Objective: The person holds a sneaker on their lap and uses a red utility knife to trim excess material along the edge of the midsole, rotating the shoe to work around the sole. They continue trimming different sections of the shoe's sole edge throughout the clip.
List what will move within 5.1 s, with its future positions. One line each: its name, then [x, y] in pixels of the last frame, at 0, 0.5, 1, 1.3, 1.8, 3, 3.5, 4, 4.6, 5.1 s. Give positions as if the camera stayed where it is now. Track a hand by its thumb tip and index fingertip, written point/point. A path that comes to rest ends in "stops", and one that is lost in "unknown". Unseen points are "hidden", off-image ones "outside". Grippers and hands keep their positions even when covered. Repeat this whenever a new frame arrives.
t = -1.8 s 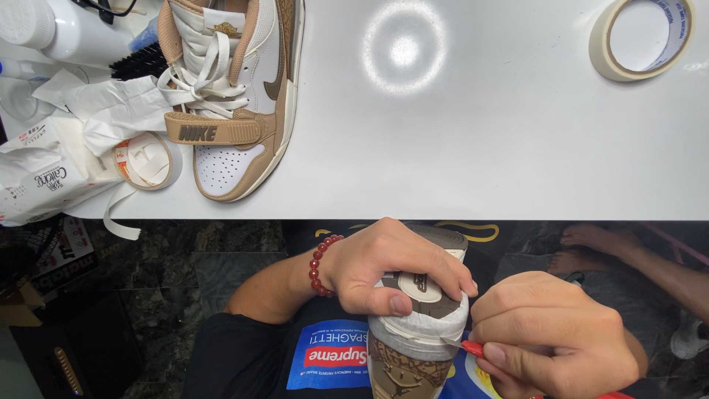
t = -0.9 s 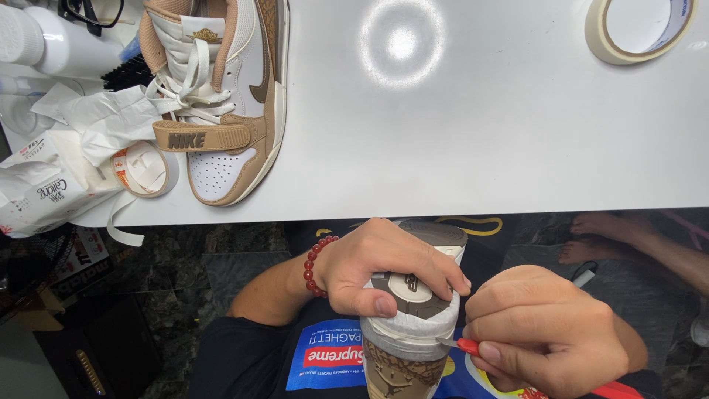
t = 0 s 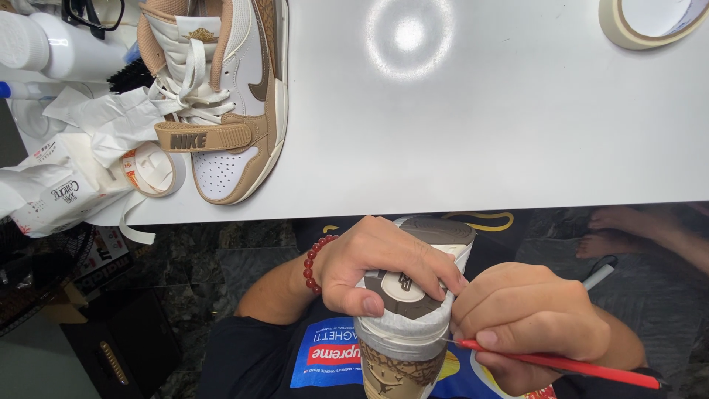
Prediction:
tan and white sneaker with masking tape on its sole: [405, 319] [404, 322] [403, 321] [402, 321] [403, 318] [403, 318] [390, 327] [388, 271] [394, 175] [413, 113]
red utility knife: [552, 362] [535, 370] [528, 371] [529, 366] [535, 356] [546, 338] [516, 283] [524, 268] [602, 127] [600, 57]
left hand: [379, 304]/[429, 297] [381, 304]/[428, 298] [380, 309]/[427, 299] [377, 306]/[425, 299] [371, 305]/[422, 299] [360, 305]/[415, 302] [324, 277]/[383, 295] [323, 259]/[365, 179] [326, 109]/[429, 74] [368, 76]/[433, 49]
right hand: [477, 348]/[482, 333] [458, 356]/[465, 341] [455, 353]/[469, 345] [464, 351]/[483, 344] [469, 345]/[488, 337] [477, 336]/[483, 322] [462, 280]/[441, 234] [456, 262]/[452, 225] [521, 92]/[535, 67] [505, 45]/[522, 42]

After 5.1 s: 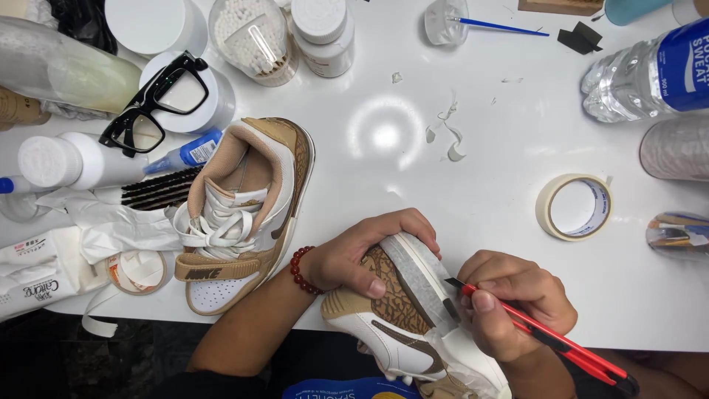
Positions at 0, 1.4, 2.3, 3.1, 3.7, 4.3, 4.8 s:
tan and white sneaker with masking tape on its sole: [412, 321] [407, 273] [404, 272] [403, 269] stops
red utility knife: [543, 334] [483, 279] [461, 279] [458, 281] [461, 287] [460, 287] [450, 270]
left hand: [380, 289]/[426, 250] [413, 264]/[406, 206] [410, 265]/[406, 209] [409, 264]/[403, 209] stops
right hand: [482, 287]/[494, 287] [434, 245]/[447, 243] [424, 241]/[444, 252] [423, 247]/[440, 249] [430, 253]/[445, 254] [428, 265]/[448, 259] [418, 252]/[433, 243]

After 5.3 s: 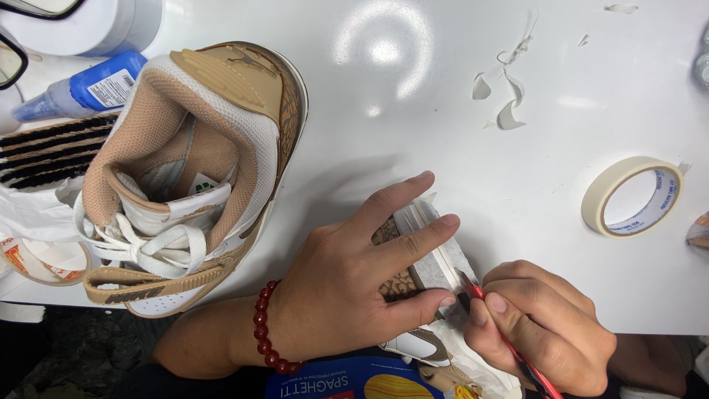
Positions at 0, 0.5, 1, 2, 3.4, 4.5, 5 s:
tan and white sneaker with masking tape on its sole: [441, 314] [440, 316] [441, 314] [440, 319] [456, 371] [441, 377] [438, 369]
red utility knife: [512, 344] [510, 356] [509, 360] [503, 361] [534, 317] [526, 356] [534, 340]
thin strip of masking tape: hidden hidden hidden hidden [478, 314] outside outside
left hand: [446, 307]/[452, 227] [446, 310]/[450, 228] [443, 309]/[447, 227] [446, 318]/[451, 234] [457, 353]/[460, 255] outside outside
right hand: [467, 288]/[496, 295] [461, 289]/[494, 305] [456, 306]/[494, 308] [448, 308]/[481, 313] [480, 370]/[488, 271] outside/[495, 311] [465, 382]/[504, 297]

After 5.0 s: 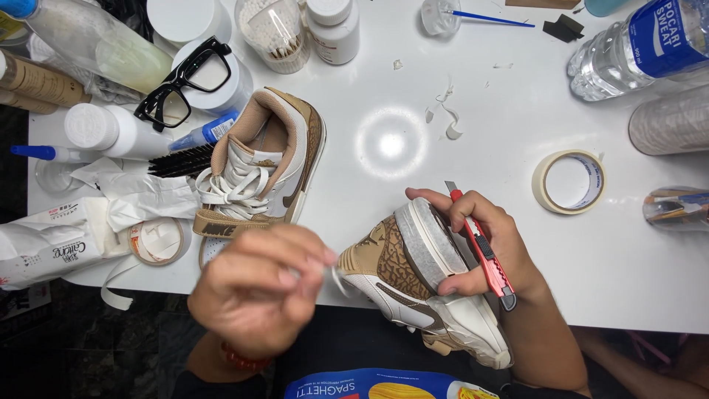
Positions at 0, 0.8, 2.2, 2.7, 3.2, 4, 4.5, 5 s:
tan and white sneaker with masking tape on its sole: [427, 290] [449, 287] [453, 299] [449, 289] [432, 274] [419, 264] stops
red utility knife: [482, 247] [513, 243] [555, 338] [576, 376] [546, 371] [546, 344] [545, 338] [532, 302]
thin strip of masking tape: [338, 279] hidden [388, 117] stops
left hand: [323, 288]/[304, 286] [419, 114]/[408, 98] [422, 363]/[435, 300] [425, 351]/[430, 356] [417, 356]/[417, 357] [421, 354]/[426, 362] [421, 352]/[427, 363] [419, 344]/[427, 357]
right hand: [444, 289]/[458, 229] [491, 287]/[480, 226] [474, 358]/[537, 311] [527, 372]/[540, 340] [505, 361]/[512, 354] [498, 317]/[526, 310] [503, 313]/[517, 300] [486, 285]/[506, 271]

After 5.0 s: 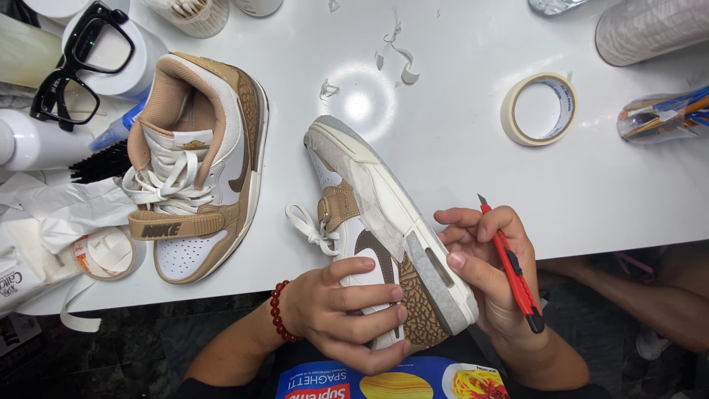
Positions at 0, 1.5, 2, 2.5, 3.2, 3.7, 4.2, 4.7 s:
tan and white sneaker with masking tape on its sole: [382, 244] [333, 248] [338, 232] [338, 193] [345, 192] [349, 224] [350, 273] [351, 295]
red utility knife: [511, 265] [453, 202] [448, 178] [443, 167] [510, 174] [496, 185] [459, 222] [520, 320]
left hand: [396, 332]/[403, 347] [309, 219]/[285, 148] [308, 192]/[295, 136] [317, 185]/[301, 120] [320, 162]/[305, 120] [318, 174]/[306, 137] [278, 186]/[307, 169] [230, 238]/[344, 172]
right hand: [459, 255]/[480, 236] [398, 207]/[396, 131] [398, 188]/[392, 122] [396, 176]/[396, 119] [487, 164]/[449, 145] [440, 175]/[448, 168] [452, 217]/[432, 183] [478, 291]/[501, 273]

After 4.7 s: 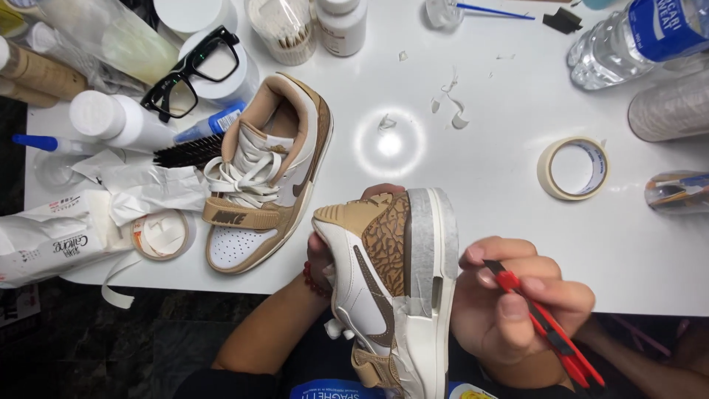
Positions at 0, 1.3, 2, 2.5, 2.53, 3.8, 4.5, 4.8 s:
red utility knife: [543, 323] [508, 334] [515, 326] [510, 294] [512, 293] [523, 302] [525, 298] [525, 296]
left hand: [307, 227]/[397, 193] [370, 238]/[394, 206] [365, 233]/[392, 208] [355, 239]/[390, 205] [354, 241]/[390, 205] [353, 244]/[392, 202] [344, 253]/[396, 196] [346, 256]/[394, 196]
right hand: [509, 298]/[529, 283] [469, 307]/[494, 296] [478, 303]/[495, 292] [454, 278]/[479, 249] [454, 277]/[480, 248] [453, 284]/[479, 251] [456, 272]/[479, 242] [455, 276]/[484, 238]

